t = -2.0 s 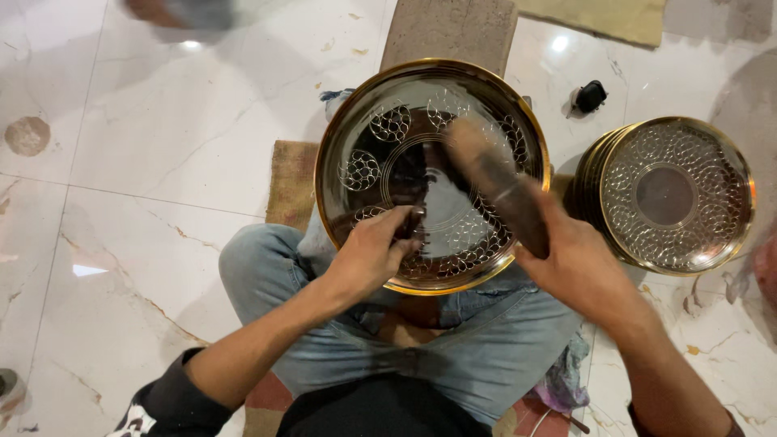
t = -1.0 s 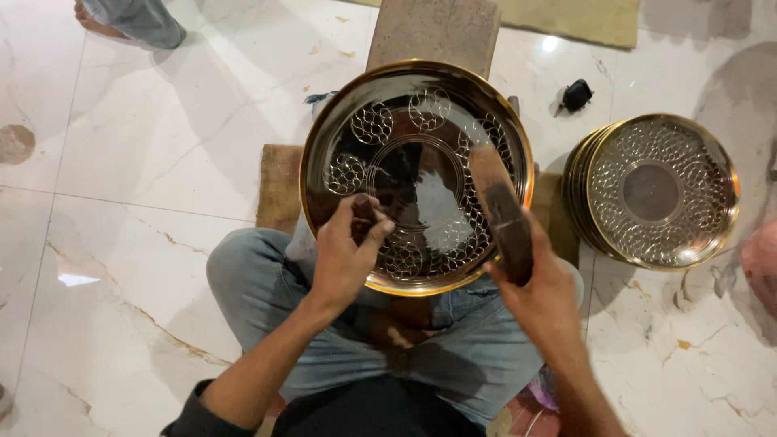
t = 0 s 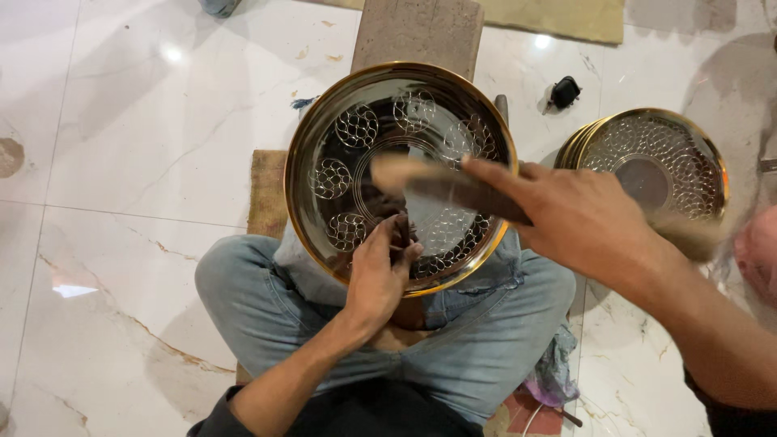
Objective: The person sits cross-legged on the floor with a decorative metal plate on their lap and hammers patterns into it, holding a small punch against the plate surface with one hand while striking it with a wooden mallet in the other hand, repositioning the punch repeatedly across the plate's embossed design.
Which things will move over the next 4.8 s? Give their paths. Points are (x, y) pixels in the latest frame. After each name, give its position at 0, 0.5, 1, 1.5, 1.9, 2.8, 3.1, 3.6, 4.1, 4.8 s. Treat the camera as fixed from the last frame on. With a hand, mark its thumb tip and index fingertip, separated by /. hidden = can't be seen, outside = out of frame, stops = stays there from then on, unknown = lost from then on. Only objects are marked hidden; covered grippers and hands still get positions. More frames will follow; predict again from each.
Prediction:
wooden mallet stick: (516, 204) (554, 264) (541, 333) (517, 360) (516, 373) (506, 356) (536, 349) (542, 301) (496, 155) (540, 271)
small metal punch: (401, 232) (430, 237) (459, 273) (456, 290) (450, 294) (461, 289) (457, 279) (390, 211) (385, 230) (436, 235)
left hand: (418, 244)/(403, 216) (433, 257)/(442, 228) (441, 294)/(469, 274) (433, 305)/(461, 296) (424, 306)/(456, 297) (438, 300)/(475, 292) (437, 293)/(471, 276) (415, 232)/(404, 207) (405, 241)/(387, 217) (431, 257)/(445, 227)
right hand: (530, 226)/(481, 170) (539, 281)/(519, 213) (503, 338)/(547, 314) (488, 362)/(539, 341) (485, 368)/(532, 347) (491, 365)/(527, 333) (498, 349)/(538, 330) (511, 320)/(565, 264) (457, 192)/(505, 78) (527, 287)/(527, 220)

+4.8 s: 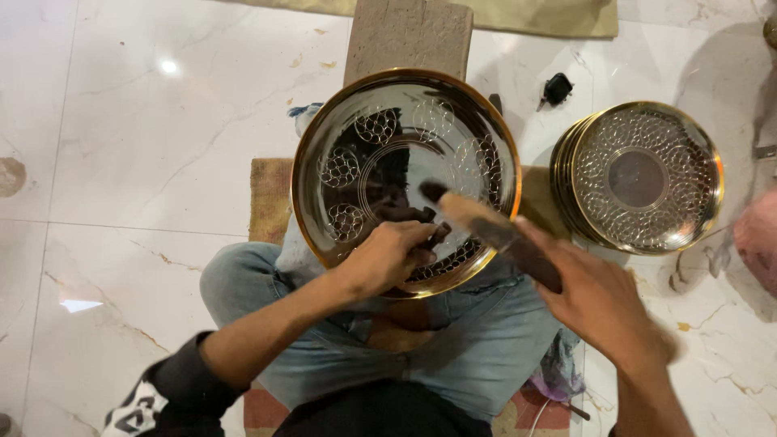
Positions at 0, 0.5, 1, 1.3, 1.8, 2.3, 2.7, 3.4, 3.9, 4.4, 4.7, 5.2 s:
wooden mallet stick: (540, 267) (508, 345) (551, 348) (514, 324) (531, 267) (479, 175) (529, 211) (531, 286) (519, 318) (541, 285) (527, 263) (546, 214)
small metal punch: (436, 235) (454, 279) (457, 269) (453, 263) (398, 206) (379, 229) (392, 233) (440, 246) (453, 249) (447, 239) (427, 222) (376, 222)
left hand: (432, 258)/(444, 227) (432, 289)/(465, 277) (439, 284)/(469, 270) (436, 282)/(465, 263) (416, 221)/(414, 197) (398, 235)/(382, 217) (405, 238)/(399, 219) (431, 267)/(452, 247) (429, 267)/(463, 250) (428, 258)/(459, 236) (415, 237)/(434, 212) (396, 228)/(379, 213)
right hand: (529, 283)/(526, 217) (493, 348)/(528, 316) (515, 340)/(570, 317) (495, 339)/(530, 298) (510, 293)/(544, 221) (477, 211)/(460, 131) (507, 213)/(435, 166) (504, 301)/(549, 261) (486, 332)/(541, 297) (506, 298)/(561, 256) (528, 283)/(513, 217) (509, 204)/(451, 155)

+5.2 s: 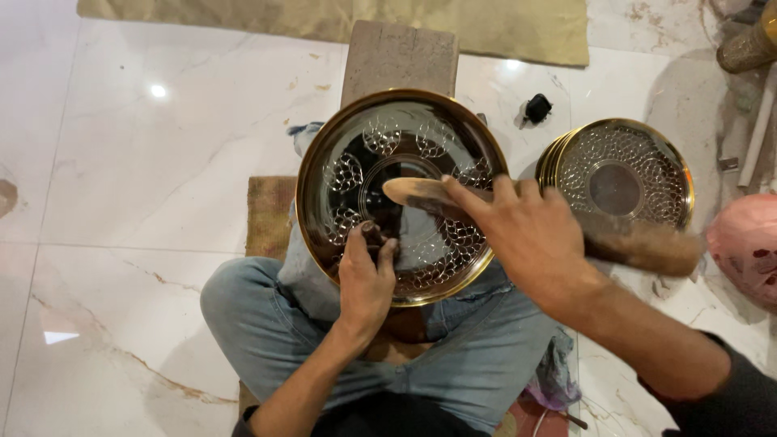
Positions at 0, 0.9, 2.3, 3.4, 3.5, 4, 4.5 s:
wooden mallet stick: (534, 223) (520, 244) (535, 283) (513, 236) (520, 232) (467, 198) (508, 208)
small metal punch: (371, 237) (417, 231) (443, 243) (371, 233) (369, 233) (364, 230) (408, 223)
left hand: (391, 242)/(374, 227) (413, 248)/(419, 231) (427, 259)/(455, 239) (393, 238)/(377, 226) (389, 237)/(372, 225) (386, 233)/(374, 229) (412, 239)/(410, 224)
right hand: (499, 215)/(443, 169) (528, 267)/(504, 205) (501, 297)/(544, 261) (504, 247)/(464, 185) (500, 228)/(451, 177) (473, 199)/(405, 151) (500, 228)/(501, 158)

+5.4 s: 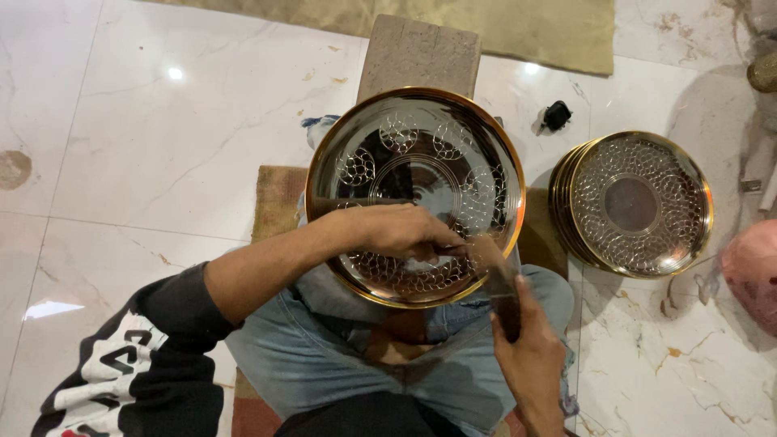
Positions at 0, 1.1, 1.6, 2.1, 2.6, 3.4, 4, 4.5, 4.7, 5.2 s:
wooden mallet stick: (504, 303) (497, 223) (438, 163) (544, 215) (528, 244) (498, 238) (528, 304) (548, 287) (592, 273) (541, 206)
small metal punch: (453, 250) (359, 216) (367, 225) (389, 216) (417, 208) (383, 211) (444, 201) (458, 214) (460, 216) (431, 208)
left hand: (431, 262)/(467, 246) (388, 222)/(375, 207) (387, 224)/(374, 221) (400, 221)/(395, 212) (423, 229)/(428, 199) (398, 222)/(389, 199) (448, 224)/(451, 186) (454, 239)/(473, 208) (453, 237)/(473, 202) (435, 227)/(439, 200)
right hand: (492, 321)/(521, 283) (504, 244)/(474, 173) (427, 186)/(424, 87) (513, 208)/(448, 164) (511, 269)/(541, 204) (502, 267)/(493, 196) (495, 335)/(518, 319) (512, 313)/(567, 268) (540, 290)/(603, 256) (549, 248)/(531, 182)

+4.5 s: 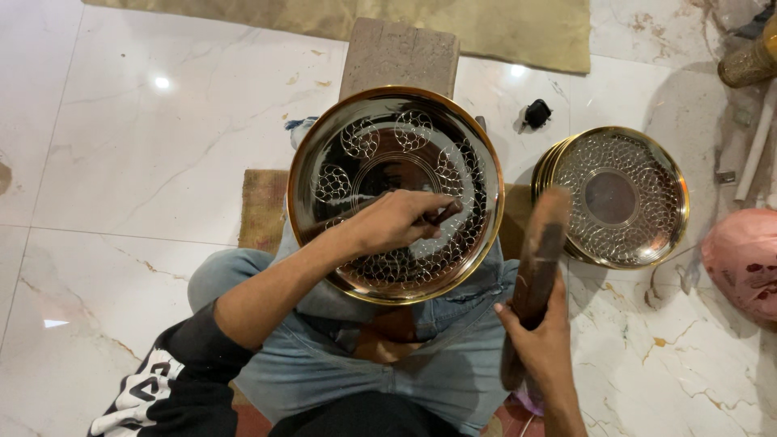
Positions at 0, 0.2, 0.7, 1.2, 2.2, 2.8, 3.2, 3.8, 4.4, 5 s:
wooden mallet stick: (535, 282) (577, 266) (524, 201) (541, 264) (533, 283) (517, 212) (508, 181) (498, 309) (572, 304) (519, 215)
small metal punch: (444, 212) (446, 214) (417, 207) (448, 225) (451, 232) (396, 213) (392, 212) (446, 255) (447, 232) (410, 209)
left hand: (441, 237)/(459, 206) (440, 235)/(458, 200) (422, 226)/(425, 199) (431, 242)/(460, 221) (428, 250)/(457, 232) (406, 225)/(398, 203) (406, 224)/(398, 200) (425, 265)/(458, 251) (422, 247)/(456, 230) (413, 230)/(417, 208)
right hand: (502, 309)/(553, 262) (527, 284)/(587, 249) (533, 243)/(513, 179) (515, 285)/(551, 231) (504, 302)/(554, 265) (504, 214)/(481, 157) (509, 226)/(497, 154) (487, 324)/(534, 293) (509, 303)/(574, 279) (514, 243)/(517, 174)

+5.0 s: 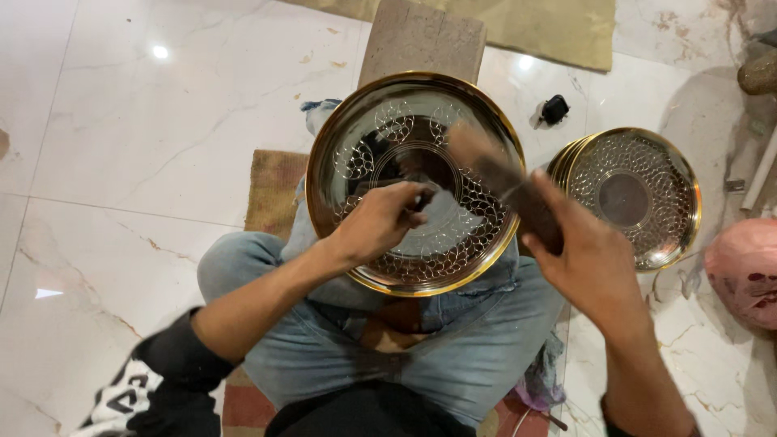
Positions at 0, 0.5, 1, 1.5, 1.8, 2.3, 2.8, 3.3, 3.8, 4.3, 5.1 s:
wooden mallet stick: (532, 212) (554, 256) (548, 254) (528, 185) (510, 189) (533, 245) (503, 321) (488, 356) (492, 364) (492, 364) (555, 327)
small metal punch: (421, 200) (456, 228) (447, 219) (398, 205) (396, 206) (421, 215) (456, 247) (284, 215) (348, 280) (352, 285) (412, 212)
left hand: (423, 221)/(428, 199) (441, 242)/(473, 220) (436, 236)/(461, 212) (414, 219)/(404, 197) (411, 217)/(402, 203) (428, 230)/(431, 208) (434, 255)/(466, 243) (299, 213)/(298, 202) (368, 279)/(356, 270) (371, 276)/(372, 283) (420, 234)/(419, 197)
right hand: (526, 240)/(536, 171) (511, 279)/(578, 227) (519, 284)/(553, 224) (525, 207)/(504, 135) (514, 200)/(487, 129) (525, 252)/(535, 188) (492, 329)/(533, 296) (477, 353)/(474, 339) outside/(503, 420) outside/(637, 389) (541, 332)/(587, 302)

